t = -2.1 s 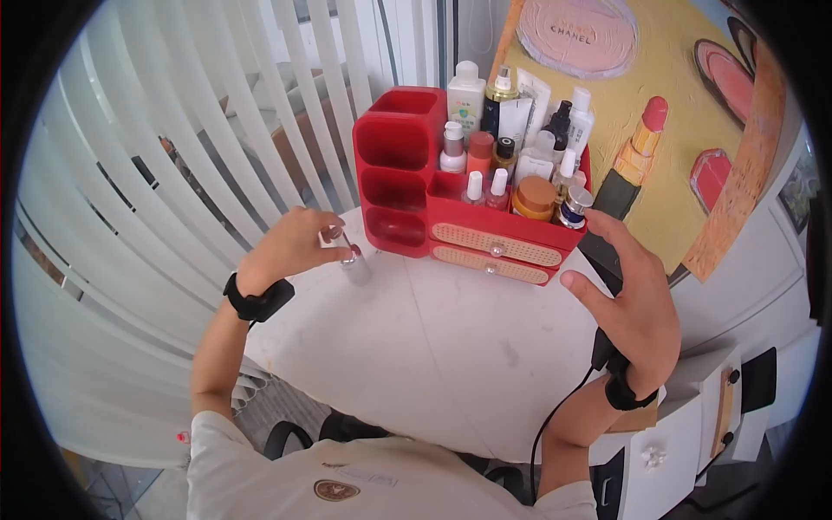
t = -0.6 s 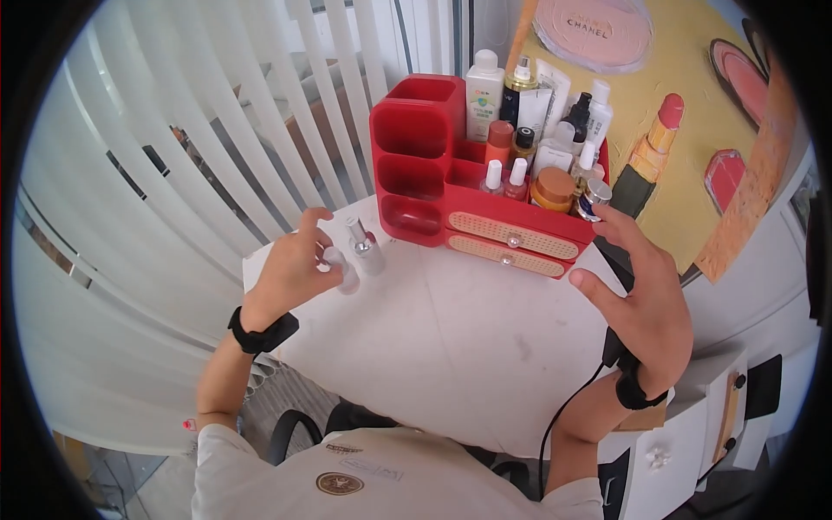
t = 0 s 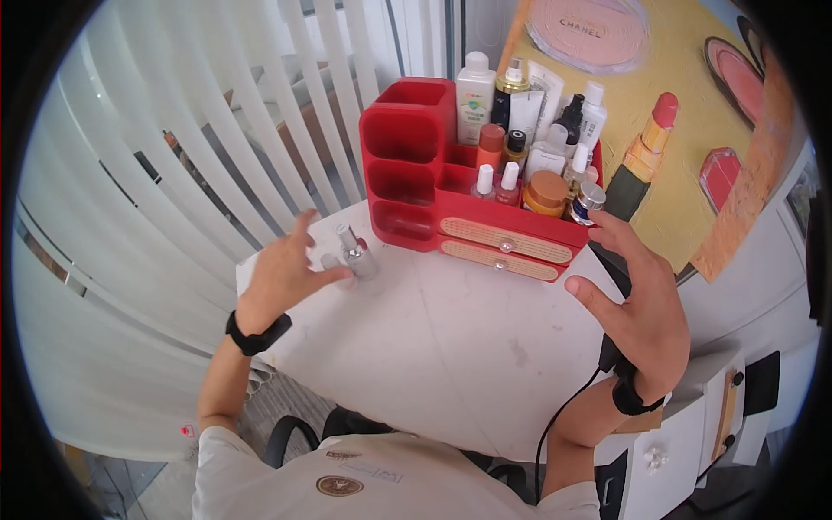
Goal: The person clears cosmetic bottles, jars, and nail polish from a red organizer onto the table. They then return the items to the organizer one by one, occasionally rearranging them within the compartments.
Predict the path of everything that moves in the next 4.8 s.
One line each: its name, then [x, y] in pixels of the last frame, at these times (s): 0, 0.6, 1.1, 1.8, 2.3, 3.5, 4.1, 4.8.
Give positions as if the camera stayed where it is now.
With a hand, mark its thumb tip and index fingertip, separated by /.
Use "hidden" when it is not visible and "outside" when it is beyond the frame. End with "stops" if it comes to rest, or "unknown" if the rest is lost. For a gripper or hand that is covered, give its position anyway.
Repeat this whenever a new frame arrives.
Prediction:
silver pump bottle: [358, 256] [358, 256] [358, 256] [358, 256] [358, 256] [358, 256] [360, 243] [372, 244]
coral bottle: [490, 146] [490, 153] [374, 268] [360, 280] [360, 280] [360, 280] [361, 273] [373, 273]
black-capped amber bottle: [515, 148] [515, 148] [515, 148] [515, 148] [517, 152] [336, 293] [348, 289] [366, 294]
left hand: [335, 266]/[317, 213] [500, 139]/[491, 120] [358, 260]/[372, 239] [373, 260]/[383, 242] [525, 143]/[508, 130] [326, 301]/[310, 278] [337, 312]/[352, 245] [351, 315]/[363, 263]

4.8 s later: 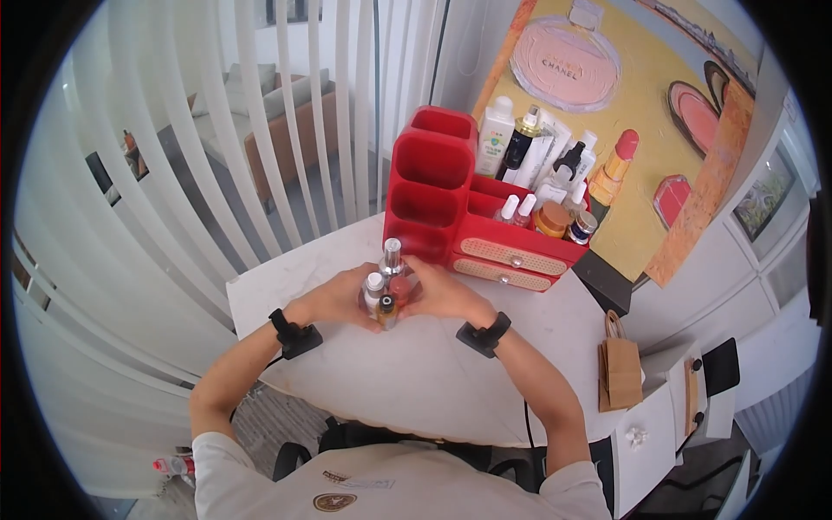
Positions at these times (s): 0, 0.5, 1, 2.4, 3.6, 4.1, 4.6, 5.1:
blue jar with silver lid: [582, 226] [582, 226] [582, 226] [580, 225] [465, 307] stops
orange jar: [551, 218] [551, 218] [551, 218] [551, 218] [551, 218] [556, 218] [572, 199] [493, 281]
left hand: [379, 330]/[386, 279] [381, 329]/[398, 279] [376, 315]/[376, 285] [347, 229]/[332, 239] [350, 231]/[335, 240] stops
right hand: [401, 316]/[396, 260] [398, 337]/[408, 269] [411, 312]/[414, 293] [577, 234]/[593, 223] [506, 265]/[525, 242] [546, 217]/[567, 219] [571, 204]/[598, 196] [490, 293]/[500, 256]

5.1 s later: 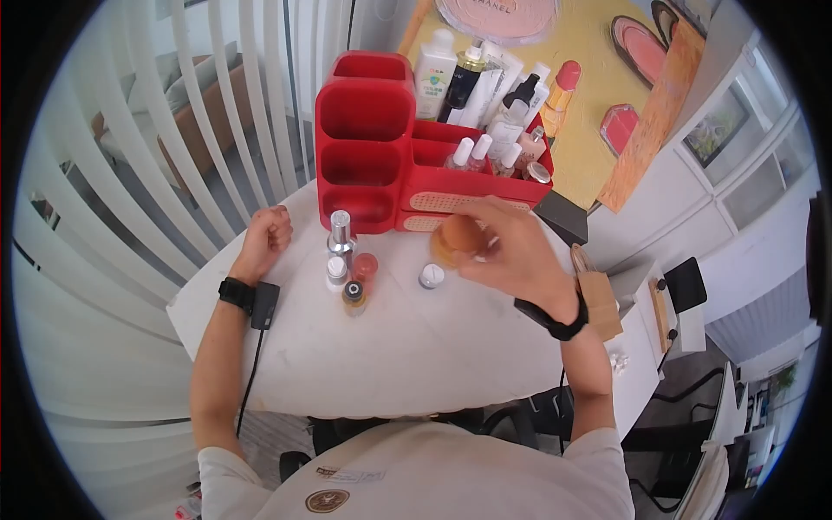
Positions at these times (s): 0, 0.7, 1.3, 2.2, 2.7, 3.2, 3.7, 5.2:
blue jar with silver lid: [432, 276] [428, 284] [425, 290] stops
orange jar: [458, 240] [418, 257] stops
jar with shiny chrome lid: [537, 173] [537, 173] [537, 173] [538, 169] [533, 160] [406, 300] [403, 292] [403, 292]
right hand: [461, 257]/[463, 212] [427, 280]/[423, 234] [433, 307]/[431, 262] [540, 175]/[544, 166] [530, 163]/[541, 151] [416, 316]/[406, 290] [424, 298]/[406, 256] [524, 146]/[522, 127]

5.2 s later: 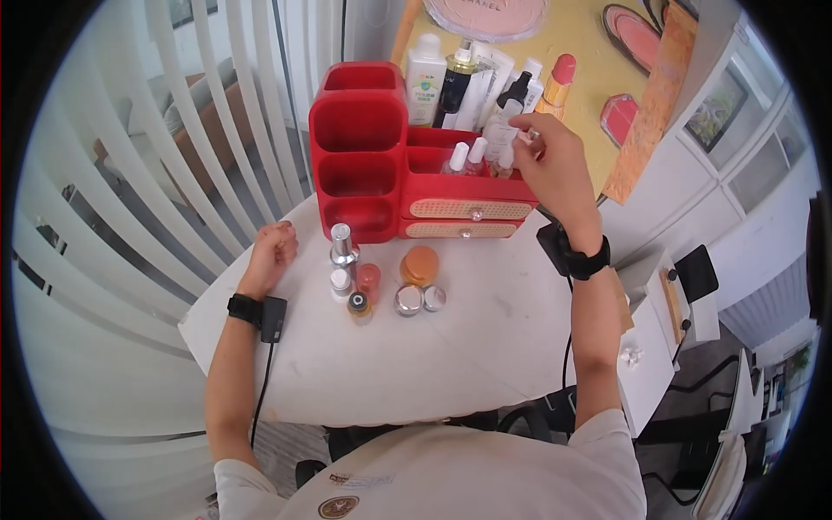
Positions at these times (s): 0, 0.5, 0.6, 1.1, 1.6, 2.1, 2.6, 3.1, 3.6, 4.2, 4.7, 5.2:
pink nail polish: [474, 159] [474, 159] [475, 159] [507, 157] [467, 264] [466, 265] [466, 266] [466, 266] [466, 266] [466, 266] [465, 269] [469, 275]
pale yellow nail polish: [503, 162] [499, 153] [497, 155] [531, 173] [485, 276] [485, 276] [483, 267] [483, 267] [483, 267] [483, 267] [480, 269] [490, 274]
clear nail polish: [455, 160] [455, 160] [455, 160] [455, 160] [455, 160] [455, 160] [455, 160] [454, 160] [485, 282] [479, 281] [475, 284] [483, 290]
right hand: [519, 147]/[516, 127] [490, 152]/[486, 132] [486, 154]/[478, 138] [538, 148]/[536, 133] [480, 261]/[478, 256] [485, 266]/[477, 247] [495, 259]/[484, 234] [461, 156]/[458, 141] [500, 281]/[492, 269] [495, 278]/[488, 236] [481, 293]/[462, 268] [501, 270]/[493, 229]

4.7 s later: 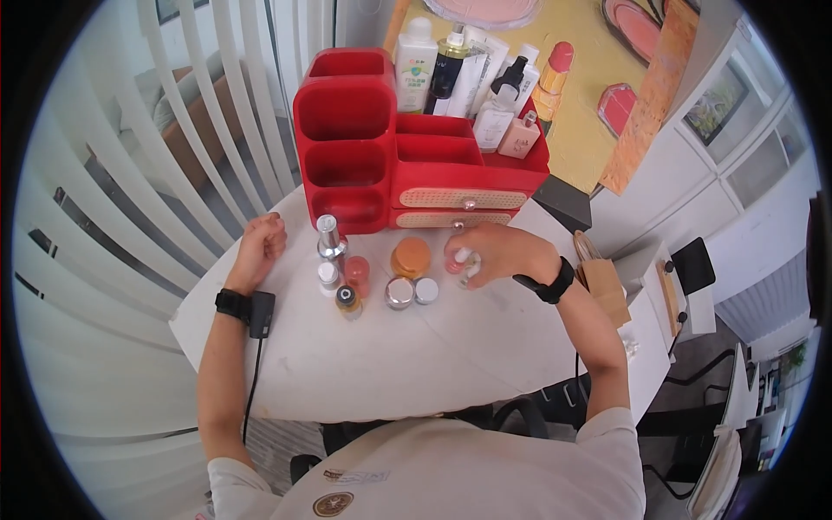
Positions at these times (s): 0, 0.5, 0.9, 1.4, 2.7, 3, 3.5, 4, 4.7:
pink perfume bottle: [519, 136] [519, 136] [520, 137] [560, 149] [521, 255] stops
frosted glass bottle: [494, 120] [494, 120] [494, 120] [494, 120] [494, 120] [494, 120] [501, 126] [566, 202] [529, 232]
right hand: [474, 285]/[454, 259] [495, 262]/[486, 219] [532, 138]/[535, 112] [570, 162]/[576, 122] [525, 266]/[522, 242] [536, 149]/[545, 131] [504, 137]/[513, 112] [567, 213]/[566, 192] [534, 270]/[523, 223]

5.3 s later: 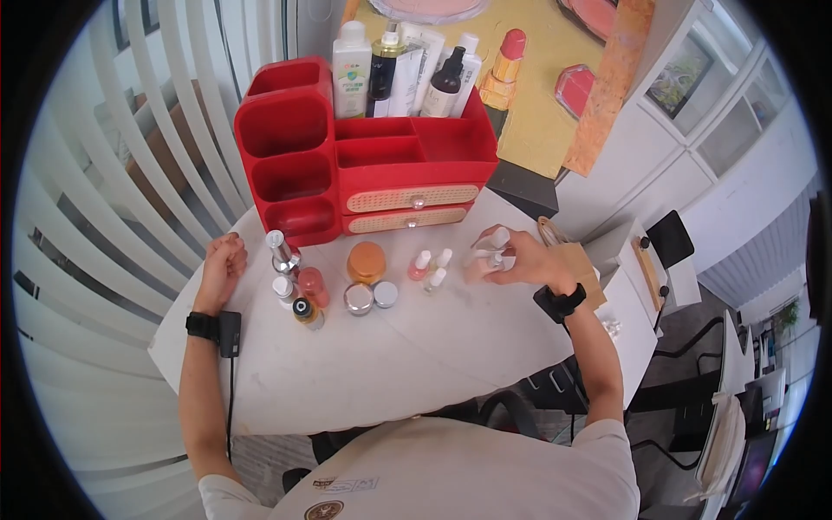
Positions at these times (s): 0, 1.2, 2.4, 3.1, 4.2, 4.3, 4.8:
left hand: [239, 239]/[228, 253] [238, 238]/[225, 253] [236, 249]/[221, 260] [230, 253]/[217, 265] stops
right hand: [490, 281]/[480, 241] [506, 286]/[504, 225] [551, 198]/[552, 183] [545, 200]/[550, 179] [510, 233]/[510, 202] [507, 261]/[502, 211] [488, 278]/[478, 241]

